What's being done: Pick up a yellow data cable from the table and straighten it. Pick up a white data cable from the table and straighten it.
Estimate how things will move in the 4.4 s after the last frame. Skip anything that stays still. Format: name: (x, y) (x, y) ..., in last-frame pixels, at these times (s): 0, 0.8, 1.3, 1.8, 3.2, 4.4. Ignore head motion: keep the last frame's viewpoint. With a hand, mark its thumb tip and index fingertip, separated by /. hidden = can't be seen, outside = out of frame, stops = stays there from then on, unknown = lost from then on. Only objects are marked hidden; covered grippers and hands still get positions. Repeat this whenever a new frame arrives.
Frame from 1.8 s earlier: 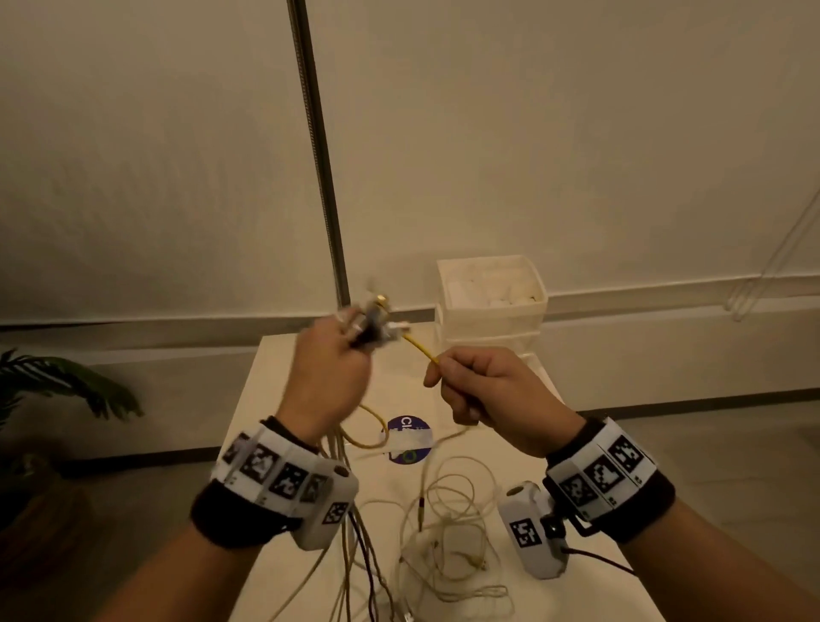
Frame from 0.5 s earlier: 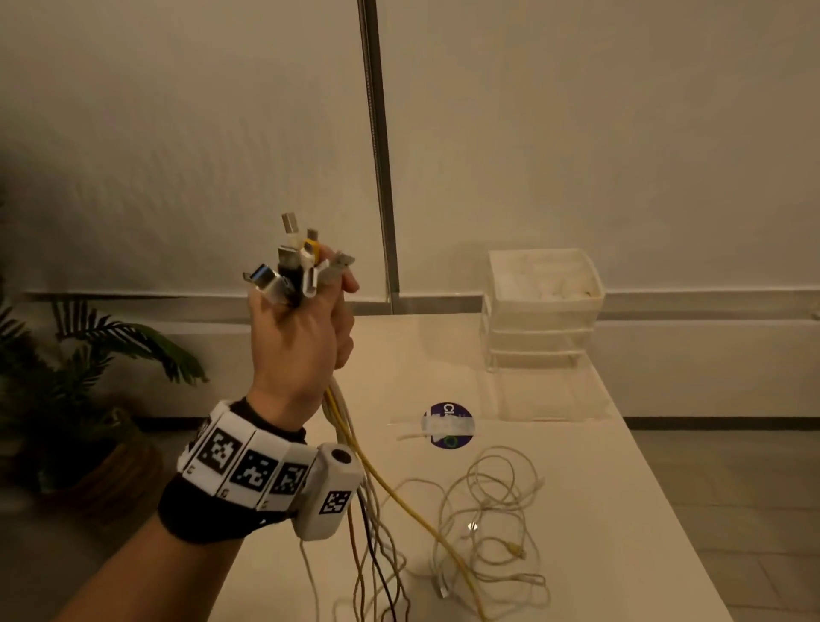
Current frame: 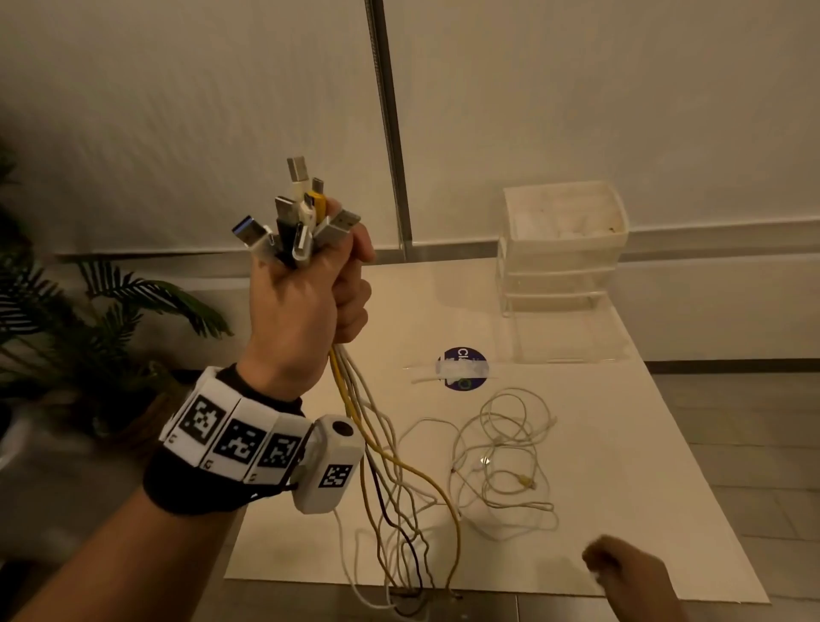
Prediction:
bundle of data cables: hidden (327, 414) (377, 373) (456, 350) (428, 398) (371, 343)
yellow data cable: hidden (372, 472) (408, 449) hidden hidden (435, 418)
white data cable: (502, 442) (502, 442) (521, 361) (500, 304) (510, 352) (540, 273)

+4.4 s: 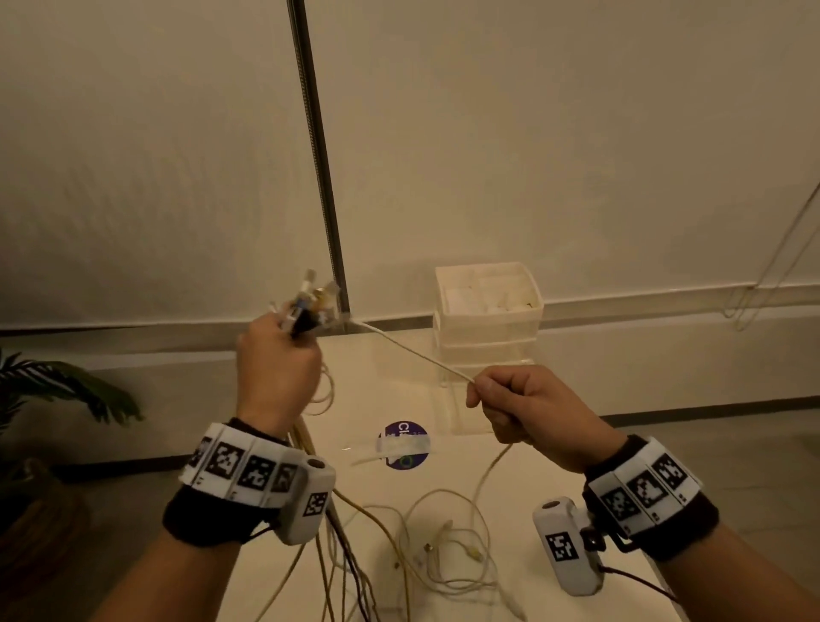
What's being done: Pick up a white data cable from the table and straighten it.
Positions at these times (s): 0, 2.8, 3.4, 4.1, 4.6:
bundle of data cables: (304, 439) hidden (273, 553) (363, 490) (363, 497)
thin white data cable: (429, 526) (429, 526) (429, 526) (428, 465) (392, 501)

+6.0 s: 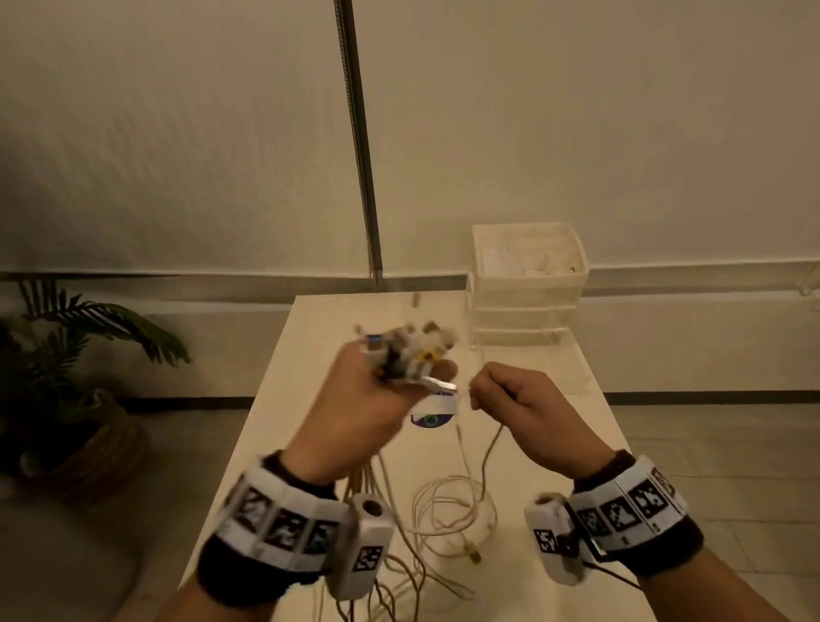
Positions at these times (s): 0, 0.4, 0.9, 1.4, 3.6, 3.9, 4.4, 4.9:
bundle of data cables: (365, 477) (363, 478) (266, 455) (402, 411) hidden (315, 548) (262, 579) (300, 486)
thin white data cable: (489, 446) (446, 460) (409, 362) (507, 456) hidden hidden hidden hidden
white data cable with yellowish plug: (448, 528) (448, 528) (448, 528) (448, 528) (448, 528) (448, 528) (448, 528) (462, 468)
left hand: (438, 370)/(447, 360) (416, 364)/(431, 363) (262, 320)/(252, 309) (400, 384)/(412, 393) unknown
right hand: (474, 379)/(477, 410) (453, 366)/(457, 398) (498, 388)/(499, 416) (457, 371)/(460, 415) unknown

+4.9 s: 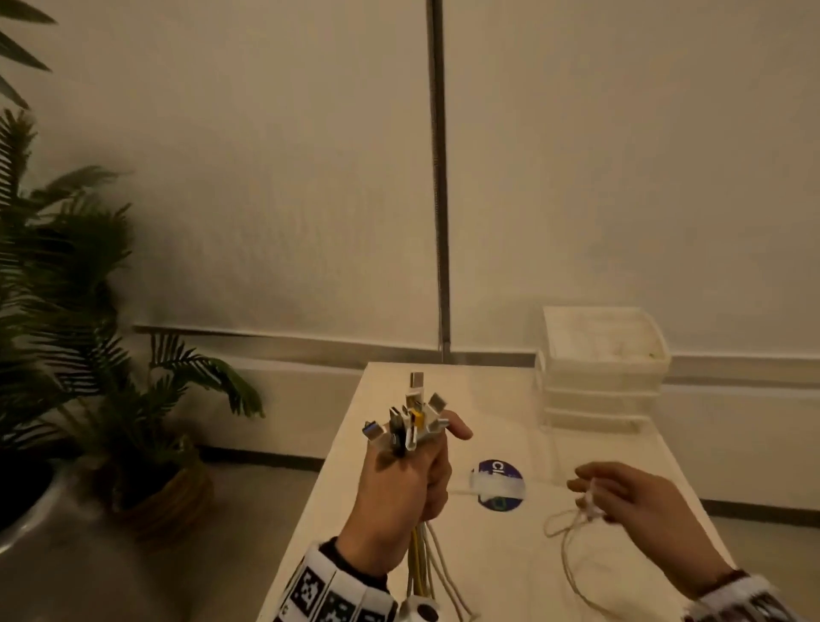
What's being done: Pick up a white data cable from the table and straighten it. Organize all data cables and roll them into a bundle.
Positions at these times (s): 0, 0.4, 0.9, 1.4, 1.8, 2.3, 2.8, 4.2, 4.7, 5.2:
bundle of data cables: (420, 539) (476, 519) (482, 526) (435, 486) (503, 554) (418, 493) (493, 547) hidden hidden hidden
white data cable with yellowish plug: (570, 545) (576, 544) (534, 552) (596, 510) (597, 567) (562, 458) (642, 576) hidden hidden hidden
left hand: (440, 421)/(468, 440) (505, 401)/(530, 385) (540, 414)/(537, 414) (443, 363)/(432, 395) (569, 471)/(573, 478) (466, 382)/(458, 358) (535, 460)/(552, 462) unknown
right hand: (591, 495)/(577, 478) (567, 413)/(547, 446) (516, 445)/(507, 468) (598, 502)/(617, 544) (572, 450)/(575, 480) (603, 481)/(622, 526) (581, 446)/(584, 490) unknown

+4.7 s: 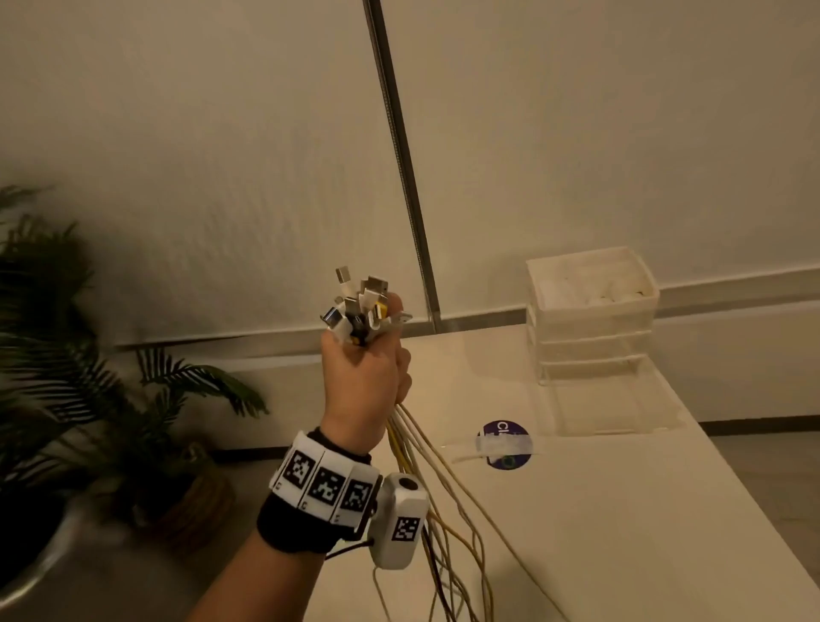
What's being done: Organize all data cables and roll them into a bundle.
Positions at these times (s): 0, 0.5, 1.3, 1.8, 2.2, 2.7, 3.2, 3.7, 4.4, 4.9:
bundle of data cables: hidden hidden (493, 548) (482, 536) (502, 499) (489, 457) (615, 558) (555, 458) (502, 415) (558, 436)

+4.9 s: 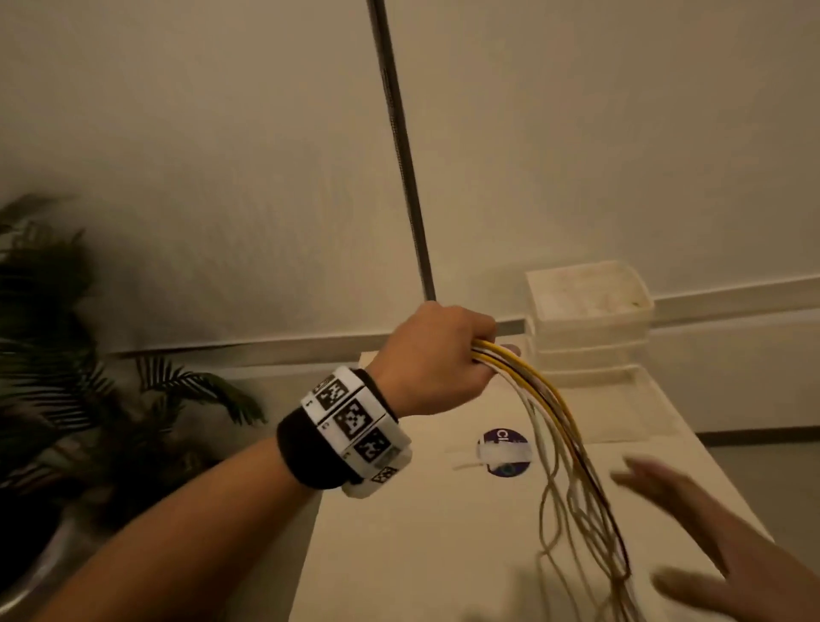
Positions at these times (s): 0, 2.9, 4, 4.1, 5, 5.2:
bundle of data cables: (564, 436) (553, 461) (584, 404) (585, 406) (553, 451) (545, 446)
left hand: (520, 347)/(474, 367) (570, 442)/(567, 443) (559, 463)/(577, 457) (556, 464)/(572, 455) (584, 482)/(553, 408) (546, 483)/(548, 441)
right hand: (619, 560)/(616, 463) (527, 562)/(538, 528) (556, 438)/(573, 441) (555, 441)/(572, 442) (518, 389)/(535, 399) (547, 387)/(529, 399)

